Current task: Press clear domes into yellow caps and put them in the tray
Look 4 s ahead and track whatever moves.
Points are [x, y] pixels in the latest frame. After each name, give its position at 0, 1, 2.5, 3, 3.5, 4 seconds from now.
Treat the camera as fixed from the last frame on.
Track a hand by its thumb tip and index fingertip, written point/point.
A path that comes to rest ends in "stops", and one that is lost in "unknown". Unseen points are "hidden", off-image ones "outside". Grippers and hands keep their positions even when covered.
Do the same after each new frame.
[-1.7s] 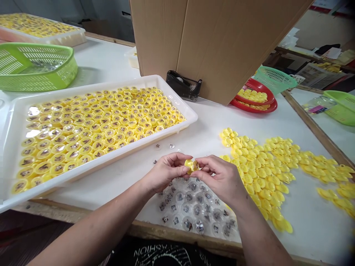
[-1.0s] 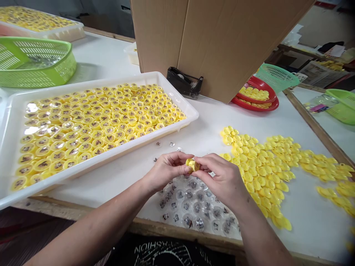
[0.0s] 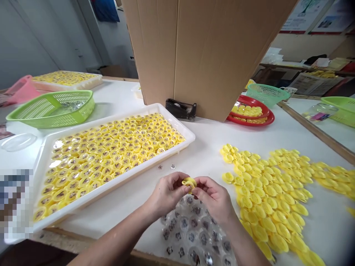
yellow cap: hidden hidden [220, 193] [220, 193] [219, 193] [212, 188]
left hand: [192, 183]/[190, 177] [164, 146]/[170, 148] [159, 143]/[167, 139] [160, 146]/[164, 147] [157, 139]/[163, 141] [175, 152]/[178, 149]
right hand: [195, 187]/[193, 182] [243, 171]/[241, 166] [227, 191]/[229, 196] [225, 191]/[226, 196] [225, 192]/[226, 197] [218, 191]/[218, 190]

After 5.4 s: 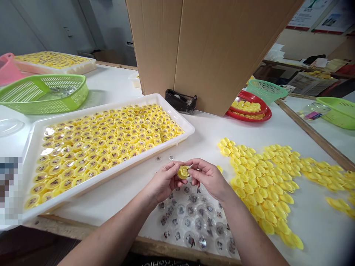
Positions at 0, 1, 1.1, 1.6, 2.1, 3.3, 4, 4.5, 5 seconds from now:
yellow cap: [183, 172] [186, 174] [187, 173] [188, 174] [183, 173] [172, 134] hidden hidden hidden
left hand: [181, 164]/[185, 165] [183, 166]/[188, 168] [184, 167]/[189, 167] [186, 171]/[189, 168] [192, 176]/[191, 170] [172, 138]/[170, 133] [141, 111]/[140, 111] unknown
right hand: [189, 171]/[184, 164] [189, 178]/[185, 169] [189, 177]/[187, 169] [190, 180]/[186, 171] [191, 177]/[184, 171] [207, 174]/[204, 165] unknown

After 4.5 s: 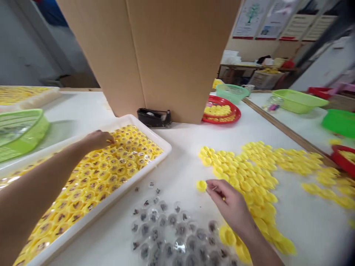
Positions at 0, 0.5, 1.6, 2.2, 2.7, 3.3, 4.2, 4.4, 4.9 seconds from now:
yellow cap: [201, 185] [200, 186] [165, 196] [168, 206] [170, 207] [169, 208] [170, 209] [171, 210] [171, 212]
clear printed dome: hidden hidden [178, 185] [168, 205] [172, 205] [170, 207] [172, 209] [172, 209] [172, 212]
right hand: [208, 190]/[205, 186] [204, 189]/[196, 184] [182, 186]/[178, 184] [174, 208]/[160, 201] [175, 211]/[169, 204] [176, 211]/[166, 203] [176, 214]/[168, 204] [175, 215]/[165, 205] [178, 216]/[167, 207]

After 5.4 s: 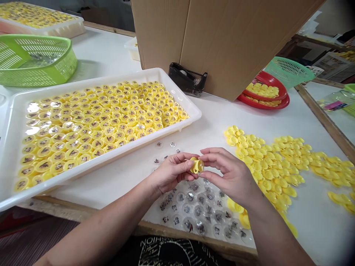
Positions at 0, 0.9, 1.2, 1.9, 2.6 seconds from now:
yellow cap: [196, 166] [196, 171] [194, 167] [194, 162] [146, 85]
left hand: [195, 163]/[199, 159] [196, 162]/[198, 171] [197, 163]/[201, 171] [197, 170]/[193, 165] [148, 91]/[148, 87]
right hand: [202, 172]/[199, 161] [205, 175]/[192, 166] [202, 172]/[191, 167] [200, 168]/[198, 166] [212, 160]/[210, 151]

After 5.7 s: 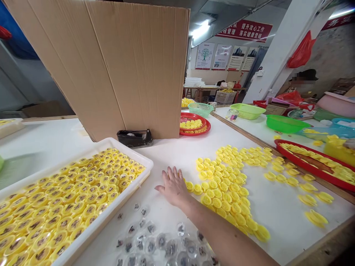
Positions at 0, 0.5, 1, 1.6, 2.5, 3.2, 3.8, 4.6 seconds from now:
bunch of yellow caps: [189, 186] [170, 189] stops
yellow cap: hidden [189, 188] [185, 197] [155, 221] [153, 222] [154, 220] [155, 221] [151, 224]
right hand: [156, 186]/[163, 172] [190, 181]/[183, 175] [192, 199]/[187, 196] [174, 220]/[165, 219] [158, 217]/[155, 212] [160, 225]/[154, 218] [160, 227]/[157, 219] [157, 228]/[153, 220]

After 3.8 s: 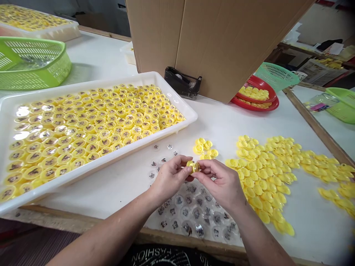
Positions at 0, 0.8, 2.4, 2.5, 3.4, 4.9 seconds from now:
yellow cap: [192, 166] [190, 166] [136, 88] [135, 89] hidden hidden
yellow cap: [214, 153] [214, 153] [214, 153] [214, 153] [213, 156] [176, 158]
left hand: [193, 167]/[192, 161] [195, 166]/[191, 161] [134, 90]/[137, 89] [133, 91]/[136, 91] [181, 157]/[183, 154] [174, 151]/[180, 150]

